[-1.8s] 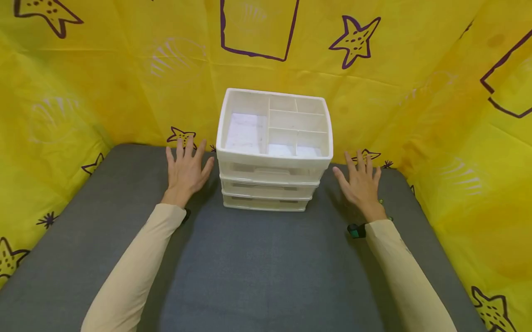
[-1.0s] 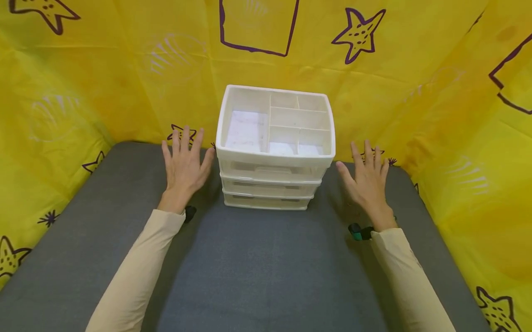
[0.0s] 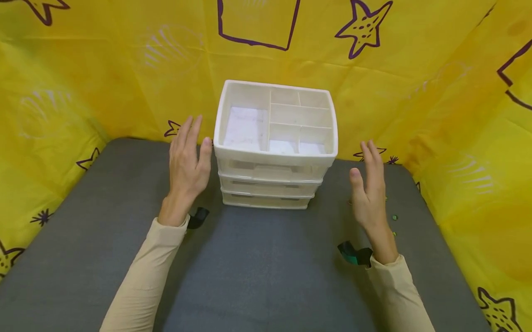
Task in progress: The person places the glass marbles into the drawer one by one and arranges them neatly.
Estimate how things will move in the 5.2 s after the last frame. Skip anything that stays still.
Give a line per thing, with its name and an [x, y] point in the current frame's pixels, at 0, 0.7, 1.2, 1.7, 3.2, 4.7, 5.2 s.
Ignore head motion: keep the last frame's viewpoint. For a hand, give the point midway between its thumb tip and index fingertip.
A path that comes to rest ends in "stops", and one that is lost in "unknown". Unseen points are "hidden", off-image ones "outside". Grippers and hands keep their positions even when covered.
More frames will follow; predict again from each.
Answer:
clear plastic drawer: [272, 170] [272, 170] [272, 170] [273, 170] [274, 176] [275, 183] [274, 185]
left hand: [200, 126] [214, 116] [227, 119] stops
right hand: [355, 155] [324, 170] [294, 179] [274, 181] [272, 185] [274, 199] [275, 205]

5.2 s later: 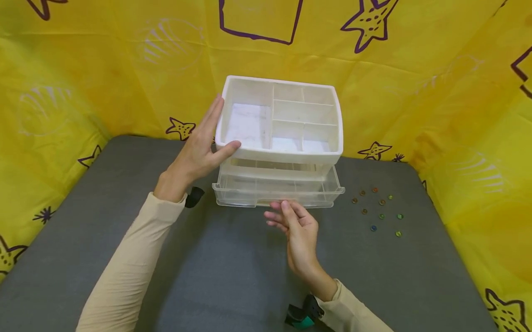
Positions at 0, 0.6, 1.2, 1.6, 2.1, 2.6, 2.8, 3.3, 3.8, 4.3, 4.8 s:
clear plastic drawer: [278, 184] [278, 185] [277, 191] stops
right hand: [278, 205] [278, 207] [276, 220] [274, 226] [269, 237] [265, 251] [274, 249] [309, 240] [348, 226] [370, 203] [383, 197]

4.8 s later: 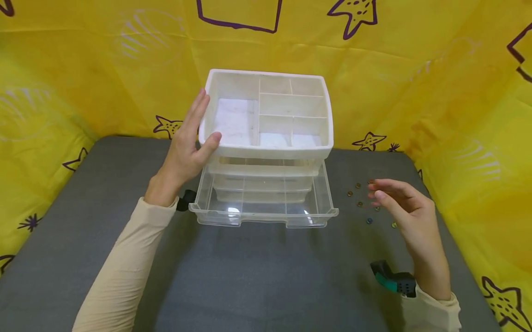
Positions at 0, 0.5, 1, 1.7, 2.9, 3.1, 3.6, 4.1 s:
blue glass marble: [368, 220] [368, 220] [368, 220] [368, 220] [367, 220] [363, 216] [359, 207] [353, 197]
right hand: [375, 191] [377, 192] [376, 196] [368, 212] [364, 225] [360, 221] [357, 212] [352, 202]

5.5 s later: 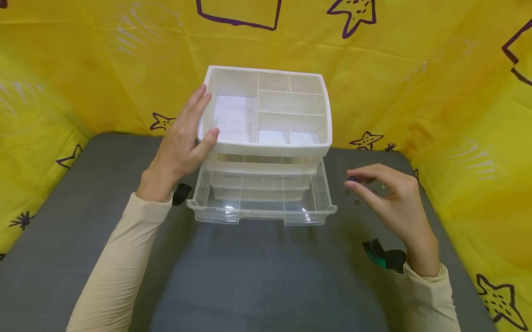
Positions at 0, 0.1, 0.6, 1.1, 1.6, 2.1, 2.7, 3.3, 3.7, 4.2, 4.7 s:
blue glass marble: [352, 179] [349, 178] [330, 174] [312, 179] [297, 183] [286, 186] [283, 192] [282, 192] [283, 192] [284, 195] [259, 202]
right hand: [346, 184] [343, 183] [325, 180] [309, 186] [295, 192] [283, 195] [280, 200] [280, 201] [280, 201] [281, 202] [281, 195]

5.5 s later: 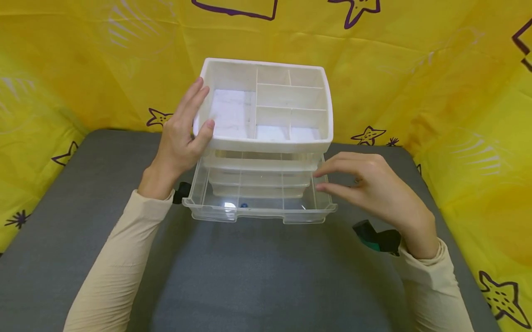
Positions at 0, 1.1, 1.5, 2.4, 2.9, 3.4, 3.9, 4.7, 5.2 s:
right hand: [315, 188] [344, 192] [350, 194] [354, 197] [356, 198] [356, 200] [356, 201] [351, 197] [350, 194]

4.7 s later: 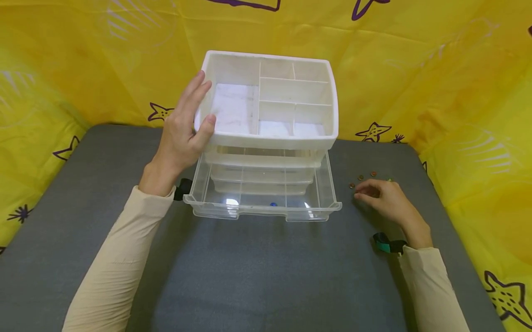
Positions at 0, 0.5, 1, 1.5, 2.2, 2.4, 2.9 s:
amber glass marble: [358, 192] [357, 188] [356, 185] [354, 182] [352, 175] [352, 173] [343, 171]
right hand: [355, 195] [355, 192] [353, 189] [351, 188] [350, 182] [349, 180] [340, 179]

